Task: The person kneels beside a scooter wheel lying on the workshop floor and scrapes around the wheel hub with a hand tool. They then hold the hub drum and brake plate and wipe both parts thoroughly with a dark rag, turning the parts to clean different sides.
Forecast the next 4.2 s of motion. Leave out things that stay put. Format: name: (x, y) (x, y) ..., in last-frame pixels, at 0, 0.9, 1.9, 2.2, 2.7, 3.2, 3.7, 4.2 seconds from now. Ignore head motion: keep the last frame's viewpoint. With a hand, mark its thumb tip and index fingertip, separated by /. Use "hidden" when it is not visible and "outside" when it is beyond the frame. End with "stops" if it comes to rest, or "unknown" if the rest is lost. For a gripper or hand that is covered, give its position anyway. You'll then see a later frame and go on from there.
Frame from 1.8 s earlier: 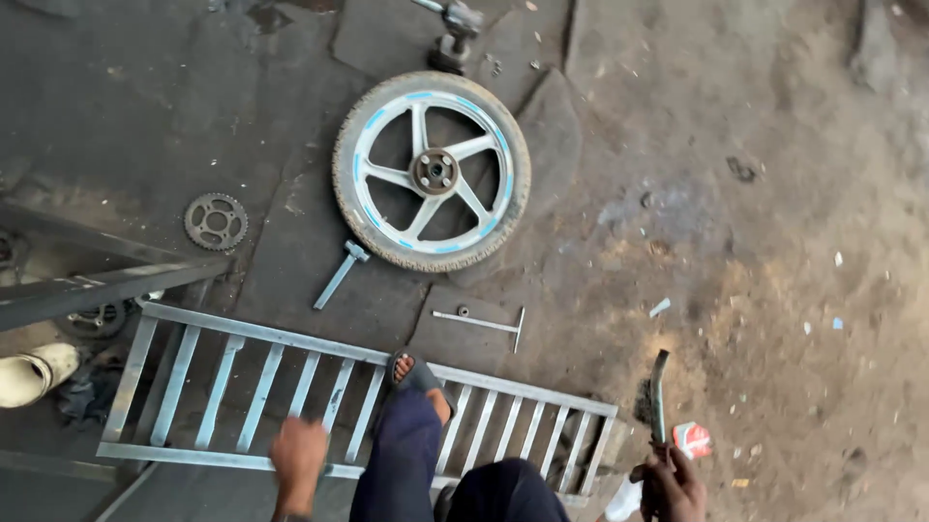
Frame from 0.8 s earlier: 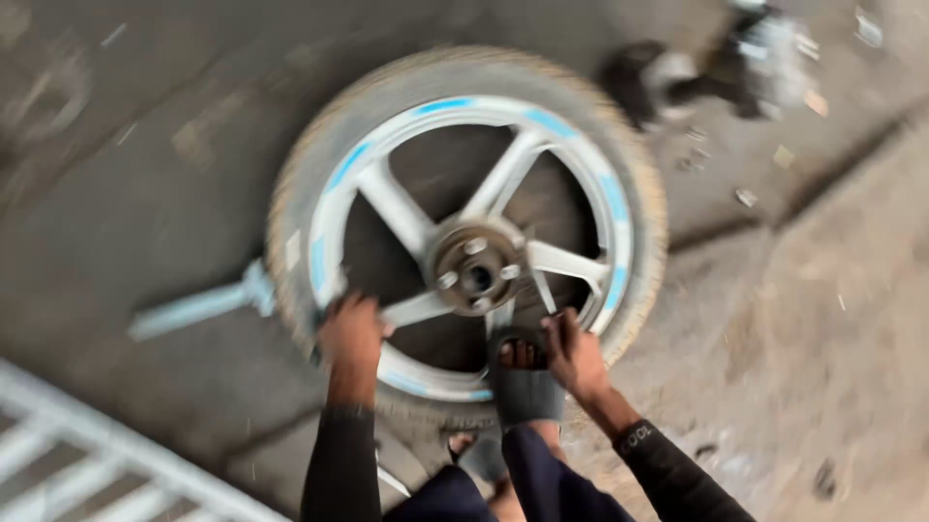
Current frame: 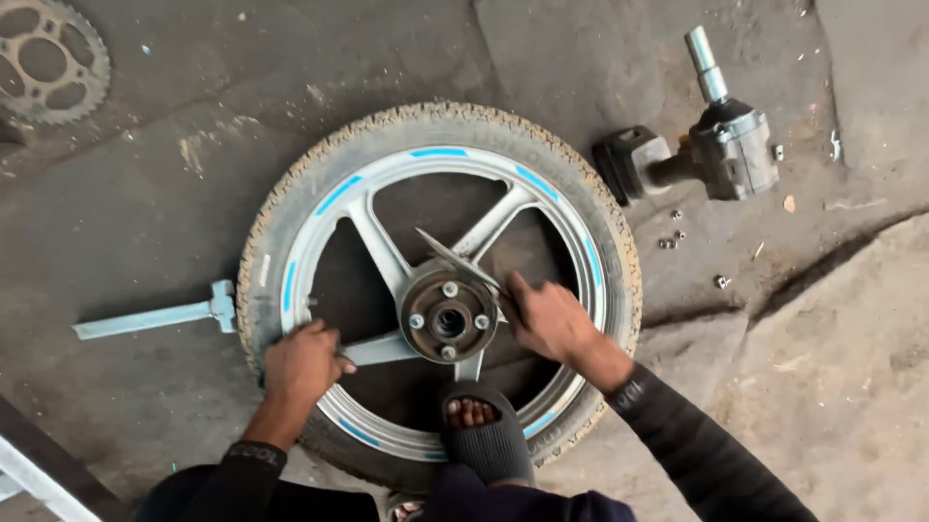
curved metal tyre lever: (467, 267) (444, 259) (451, 260) (481, 229) (515, 252) (507, 362) (434, 357) (441, 340)
dark teal rag: (264, 377) (277, 405) (271, 441) (271, 430) (266, 440) (301, 433) (308, 440) hidden
left hand: (357, 362)/(338, 341) (353, 367)/(336, 361) (329, 372)/(288, 371) (325, 363)/(294, 364) (326, 376)/(287, 368) (331, 372)/(277, 360) (327, 372)/(275, 362) (331, 373)/(271, 354)
right hand: (517, 316)/(524, 289) (535, 277)/(529, 268) (505, 230)/(479, 226) (533, 220)/(511, 221) (561, 300)/(564, 287) (539, 387)/(560, 368) (466, 387)/(489, 366) (448, 369)/(463, 373)

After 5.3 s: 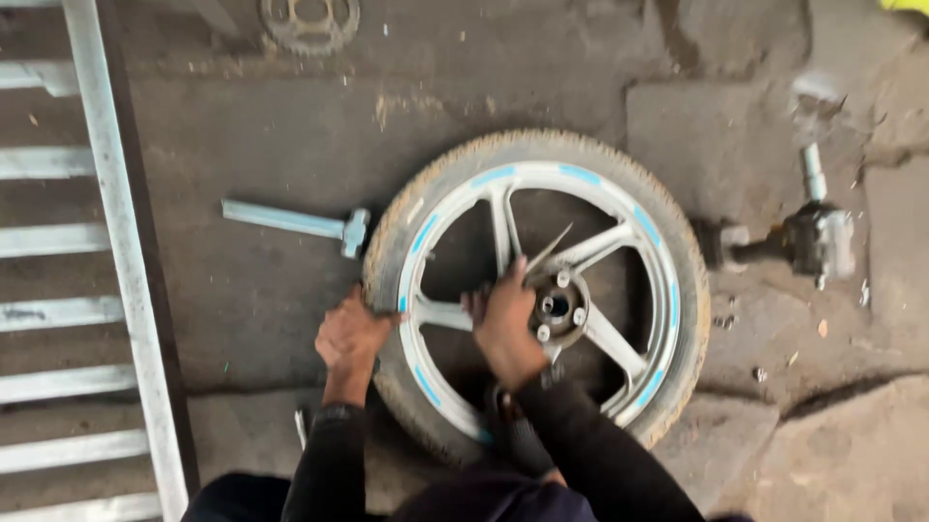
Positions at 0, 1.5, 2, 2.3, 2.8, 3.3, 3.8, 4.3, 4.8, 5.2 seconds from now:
curved metal tyre lever: (540, 258) (550, 354) (545, 362) (587, 340) (613, 315) (552, 348) (499, 330) (495, 325) (516, 352) (632, 322)
right hand: (515, 264)/(498, 288) (596, 361)/(616, 351) (584, 369)/(608, 347) (620, 349)/(644, 342) (645, 335)/(658, 320) (594, 362)/(610, 350) (536, 359)/(551, 352) (528, 358)/(547, 360) (563, 372)/(589, 370) (634, 362)/(618, 367)

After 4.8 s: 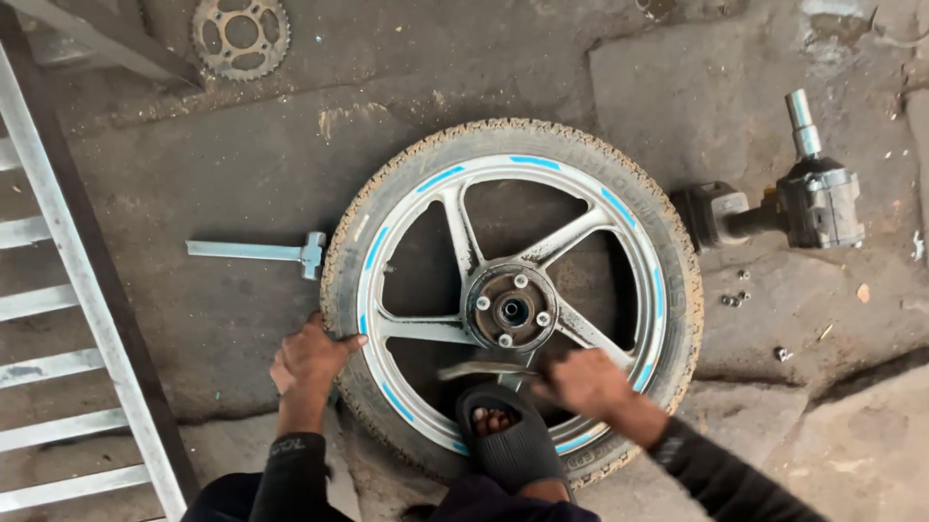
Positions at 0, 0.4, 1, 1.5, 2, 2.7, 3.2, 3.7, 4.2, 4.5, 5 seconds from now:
curved metal tyre lever: (493, 368) (610, 332) (562, 277) (550, 295) (559, 310) (470, 290) (444, 325) (503, 323) (457, 300) (453, 291) (466, 297)
dark teal rag: (332, 394) (332, 392) (326, 383) (328, 385) (330, 388) (304, 395) (314, 394) (317, 373) (319, 381) stops
left hand: (366, 339)/(320, 316) (366, 340)/(322, 329) (361, 339)/(319, 332) (354, 345)/(310, 347) (359, 338)/(318, 327) (366, 335)/(330, 331) (352, 332)/(327, 324) (331, 314)/(337, 312) (329, 317)/(338, 316) stops
right hand: (540, 388)/(572, 383) (611, 376)/(597, 380) (555, 322)/(548, 335) (559, 340)/(567, 354) (588, 366)/(587, 321) (511, 261)/(492, 260) (454, 269)/(451, 275) (538, 358)/(538, 350) (470, 350)/(484, 359) (462, 340)/(471, 360) (484, 340)/(479, 350)

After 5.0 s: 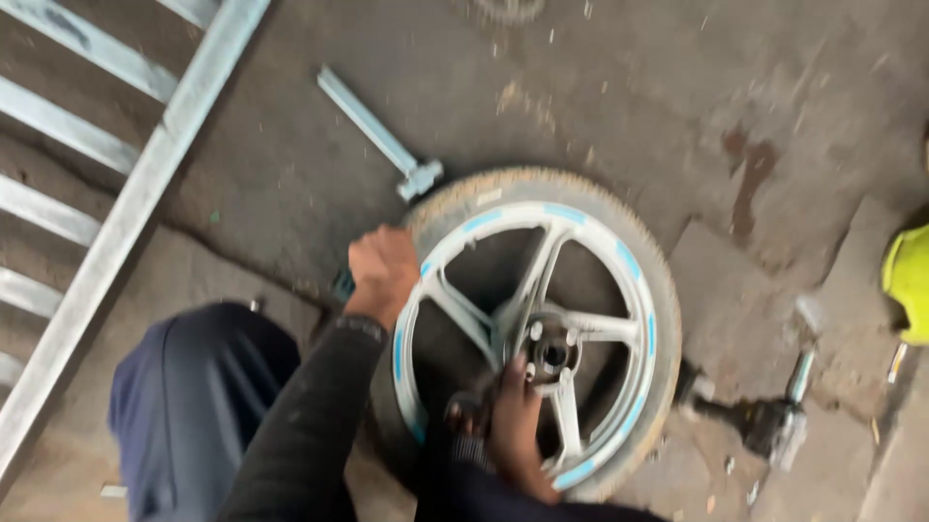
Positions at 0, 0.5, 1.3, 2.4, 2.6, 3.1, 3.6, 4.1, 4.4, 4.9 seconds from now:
curved metal tyre lever: (528, 312) (642, 292) (559, 308) (630, 359) (582, 354) (566, 335) (579, 355) (557, 316) (569, 326) (565, 321)
dark teal rag: (344, 286) (344, 279) (342, 286) (333, 269) (334, 267) (331, 268) (337, 277) stops
left hand: (403, 244)/(406, 246) (397, 245)/(401, 240) (403, 250)/(398, 243) (402, 238)/(395, 232) (410, 261)/(391, 240) (414, 267)/(394, 238) (404, 252)/(393, 239) (412, 263)/(389, 238) (419, 266)/(393, 237) (418, 271)/(392, 240)
right hand: (521, 355)/(503, 358) (644, 331)/(628, 342) (570, 345)/(587, 342) (626, 394)/(608, 412) (589, 395)/(581, 405) (583, 385)/(590, 382) (589, 389)/(598, 378) (583, 359)/(592, 359) (589, 364)/(600, 357) (583, 367)/(592, 366)

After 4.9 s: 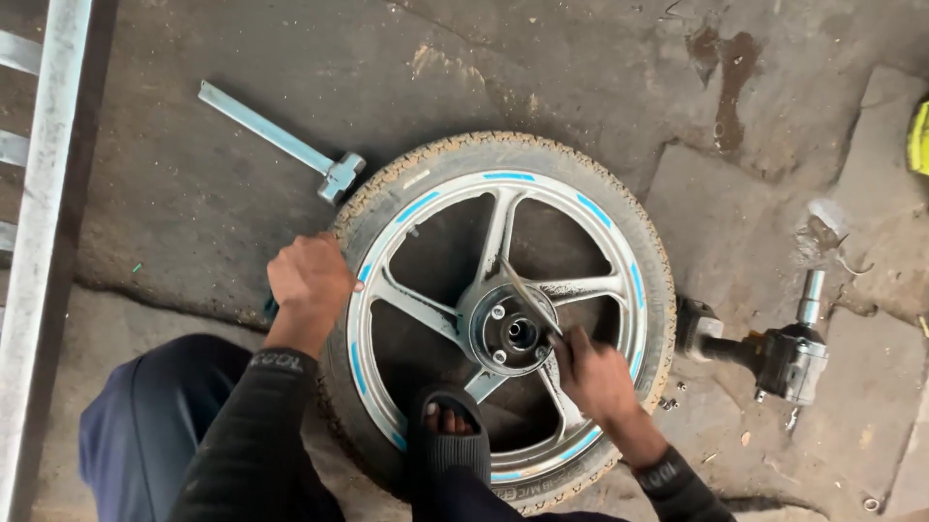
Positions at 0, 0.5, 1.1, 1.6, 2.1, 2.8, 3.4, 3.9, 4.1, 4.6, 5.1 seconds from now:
curved metal tyre lever: (531, 300) (539, 318) (577, 349) (552, 339) (548, 356) (537, 371) (500, 352) (488, 349) (537, 379) (487, 336) (513, 328)
right hand: (558, 345)/(570, 342) (563, 367)/(576, 360) (564, 407)/(569, 414) (527, 375)/(511, 387) (520, 381)/(510, 388) (568, 410)/(580, 402) (535, 397)/(540, 389) (530, 395)/(536, 387) (560, 411)/(567, 404) (521, 387)/(530, 366) (508, 379)/(491, 390)

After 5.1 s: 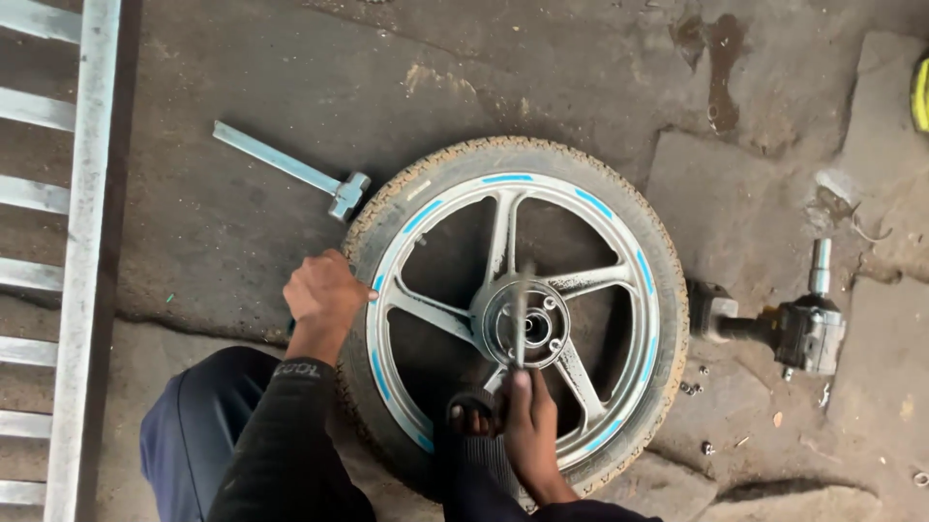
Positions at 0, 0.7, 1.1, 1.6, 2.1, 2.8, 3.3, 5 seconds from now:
curved metal tyre lever: (521, 322) (540, 304) (544, 304) (524, 315) (534, 295) (546, 277) (585, 310) (687, 471)
dark teal rag: (292, 328) (298, 330) (297, 328) (300, 333) (301, 334) (301, 329) (295, 324) (471, 319)
left hand: (374, 292)/(333, 270) (375, 290)/(345, 267) (379, 296)/(346, 271) (377, 289)/(347, 269) (378, 292)/(348, 271) (384, 294)/(341, 272) (378, 292)/(339, 266) (517, 326)/(514, 317)
right hand: (521, 371)/(506, 384) (544, 338)/(522, 355) (536, 354)/(524, 368) (516, 359)/(519, 356) (528, 341)/(523, 360) (535, 325)/(536, 342) (577, 353)/(568, 362) (649, 487)/(654, 494)

